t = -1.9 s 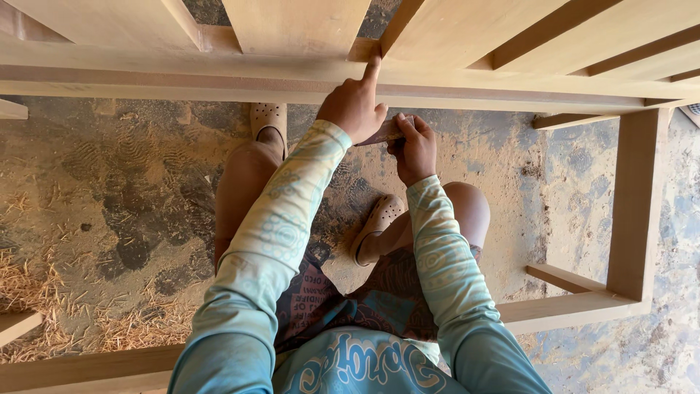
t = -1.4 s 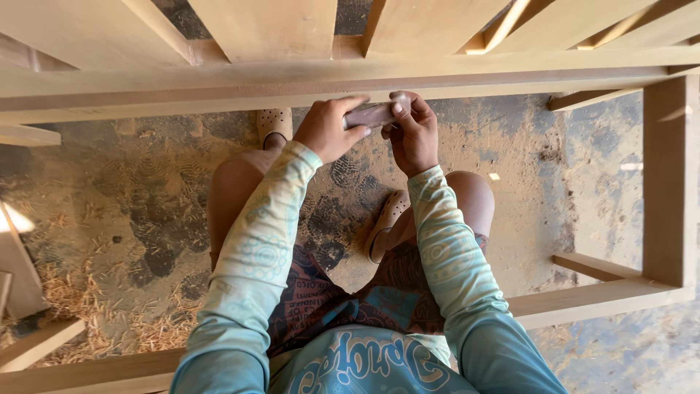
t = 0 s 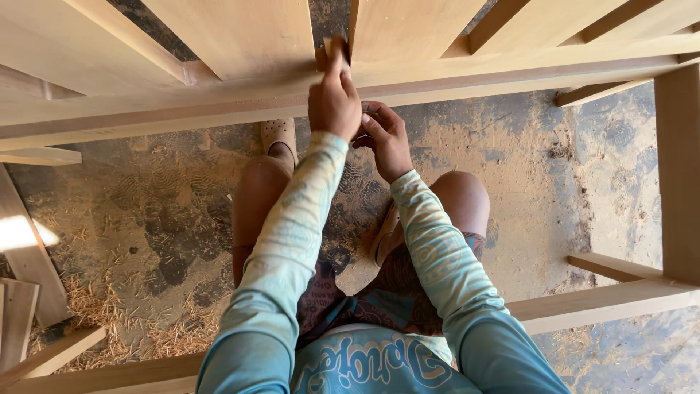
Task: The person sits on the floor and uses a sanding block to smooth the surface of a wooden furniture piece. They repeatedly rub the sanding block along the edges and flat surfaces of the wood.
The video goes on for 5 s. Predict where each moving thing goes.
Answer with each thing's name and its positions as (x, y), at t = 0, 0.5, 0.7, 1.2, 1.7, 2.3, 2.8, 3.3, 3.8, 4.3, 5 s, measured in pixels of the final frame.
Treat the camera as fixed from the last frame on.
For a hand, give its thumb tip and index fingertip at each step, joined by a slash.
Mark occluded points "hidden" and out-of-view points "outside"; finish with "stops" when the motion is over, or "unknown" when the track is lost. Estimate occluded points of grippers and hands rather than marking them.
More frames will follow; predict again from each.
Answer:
dark brown sanding block: (338, 51) (337, 54) (340, 45) (354, 130) (353, 123) (329, 62) (330, 48) (336, 81) (417, 121) (443, 93) (363, 100)
left hand: (342, 64)/(329, 30) (339, 67)/(328, 32) (343, 63)/(333, 31) (348, 137)/(336, 98) (324, 111)/(318, 61) (322, 116)/(317, 102) (308, 108)/(308, 94) (305, 105)/(303, 86) (347, 110)/(329, 74) (373, 115)/(363, 87) (345, 106)/(336, 87)
right hand: (363, 115)/(356, 108) (365, 114)/(358, 108) (367, 115)/(358, 110) (370, 118)/(366, 115) (368, 125)/(360, 122) (336, 75)/(343, 46) (334, 66)/(341, 43) (341, 82)/(347, 66) (418, 136)/(423, 120) (440, 105)/(454, 84) (364, 116)/(372, 96)

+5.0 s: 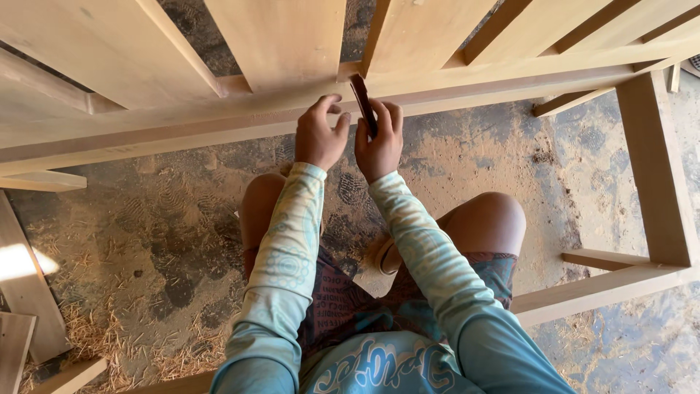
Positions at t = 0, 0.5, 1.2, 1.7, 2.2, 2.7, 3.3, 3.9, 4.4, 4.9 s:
dark brown sanding block: (363, 105) (348, 70) (357, 79) (367, 79) hidden hidden (333, 32) hidden hidden outside
left hand: (346, 113)/(338, 97) (353, 101)/(339, 72) (375, 103)/(339, 55) (380, 78)/(342, 34) (410, 3)/outside (386, 34)/outside (323, 73)/(322, 50) (352, 109)/(344, 70) (350, 104)/(342, 74) (335, 100)/(323, 72)
right hand: (364, 119)/(371, 100) (355, 96)/(358, 62) (369, 194)/(374, 177) (364, 189)/(372, 180) (363, 193)/(371, 178) (369, 175)/(372, 169) (325, 61)/(332, 48) outside unknown

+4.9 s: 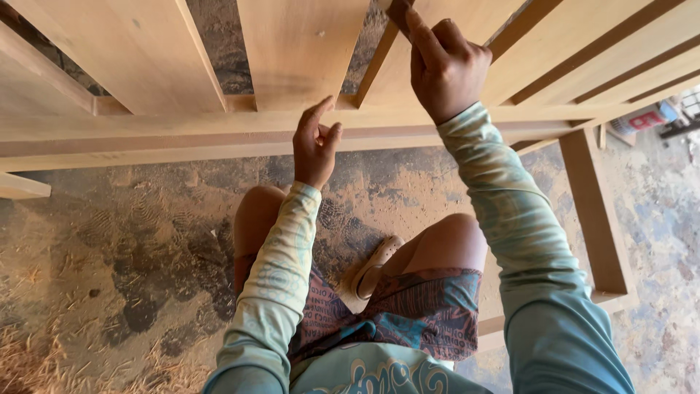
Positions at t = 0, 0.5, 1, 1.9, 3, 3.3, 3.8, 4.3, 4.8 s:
dark brown sanding block: (400, 16) (346, 117) (345, 105) outside (343, 88) (346, 59) (362, 35) (336, 2) (338, 41)
left hand: (338, 125)/(327, 100) (321, 126)/(308, 102) (293, 120)/(276, 98) (290, 122)/(270, 99) (281, 123)/(266, 100) (281, 124)/(264, 102) (279, 121)/(264, 102) (281, 120)/(265, 100) (285, 120)/(268, 99)
right hand: (416, 44)/(400, 25) (347, 125)/(357, 108) (332, 118)/(350, 82) (346, 15)/outside (332, 120)/(356, 79) (334, 104)/(364, 67) (354, 80)/(368, 36) (338, 60)/(353, 17) (351, 44)/outside

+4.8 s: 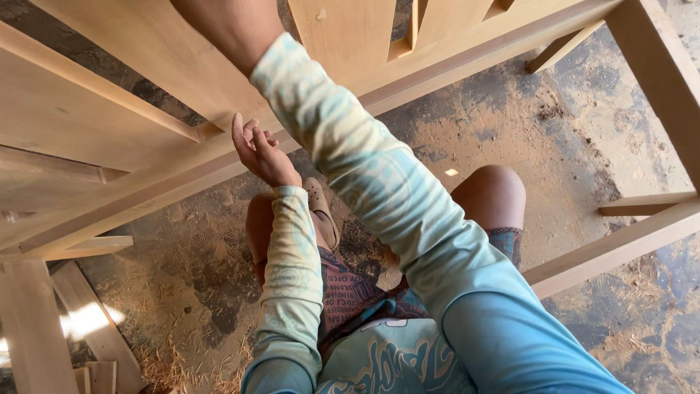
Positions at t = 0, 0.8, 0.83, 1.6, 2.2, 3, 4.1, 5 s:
dark brown sanding block: (264, 43) (292, 88) (286, 83) (348, 133) (423, 98) (387, 74) (397, 97) (360, 74)
left hand: (255, 134)/(236, 118) (257, 135)/(244, 117) (257, 134)/(245, 117) (316, 127)/(295, 109) (345, 124)/(328, 104) (326, 115)/(324, 113) (382, 121)/(368, 101) (344, 108)/(339, 101)
right hand: (270, 44)/outside (293, 103)/(283, 59) (289, 100)/(279, 57) (360, 145)/(351, 127) (433, 110)/(424, 93) (391, 87)/(396, 68) (408, 119)/(408, 93) (366, 92)/(365, 62)

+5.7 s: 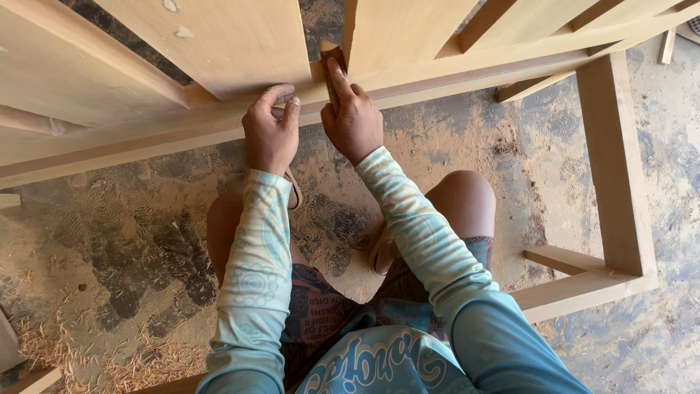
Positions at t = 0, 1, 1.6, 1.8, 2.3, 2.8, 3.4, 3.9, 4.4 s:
dark brown sanding block: (332, 71) (314, 65) (316, 74) (320, 79) (323, 72) (321, 76) (322, 60) (327, 83) (326, 74)
left hand: (295, 100)/(290, 89) (296, 101)/(295, 92) (295, 99)/(295, 88) (294, 100)/(296, 86) (294, 99)/(294, 87) (300, 101)/(300, 88) (303, 99)/(299, 88) (303, 97)/(301, 90) (306, 97)/(305, 88)
right hand: (332, 109)/(334, 61) (317, 105)/(313, 59) (320, 104)/(312, 57) (324, 106)/(317, 60) (332, 105)/(321, 61) (329, 107)/(322, 62) (320, 107)/(321, 59) (332, 105)/(322, 61) (329, 109)/(323, 63)

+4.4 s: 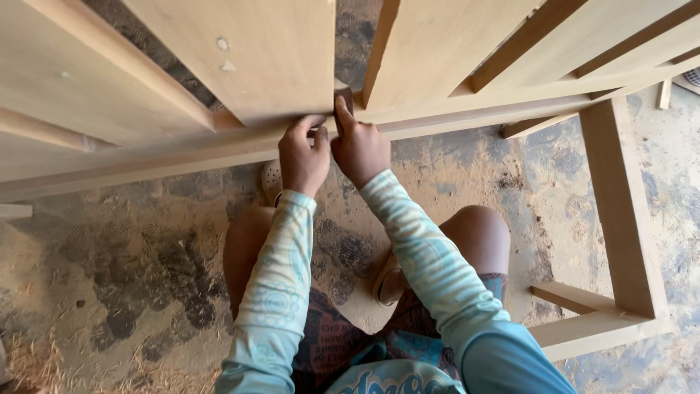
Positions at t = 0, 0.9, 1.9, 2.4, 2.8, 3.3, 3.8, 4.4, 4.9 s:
dark brown sanding block: (343, 105) (338, 95) (345, 129) (343, 127) (343, 130) (337, 98) (339, 123) (337, 99) (338, 119)
left hand: (323, 126)/(321, 118) (324, 128)/(322, 118) (345, 146)/(346, 120) (348, 143)/(348, 148) (330, 138)/(329, 148) (320, 132)/(317, 127) (318, 135)/(316, 127) (316, 136)/(313, 120) (311, 136)/(312, 121)
right hand: (344, 138)/(340, 95) (332, 126)/(336, 86) (357, 143)/(352, 127) (343, 169)/(354, 117) (343, 150)/(338, 110) (336, 137)/(333, 95) (338, 137)/(329, 96) (330, 137)/(333, 89) (339, 140)/(332, 92)

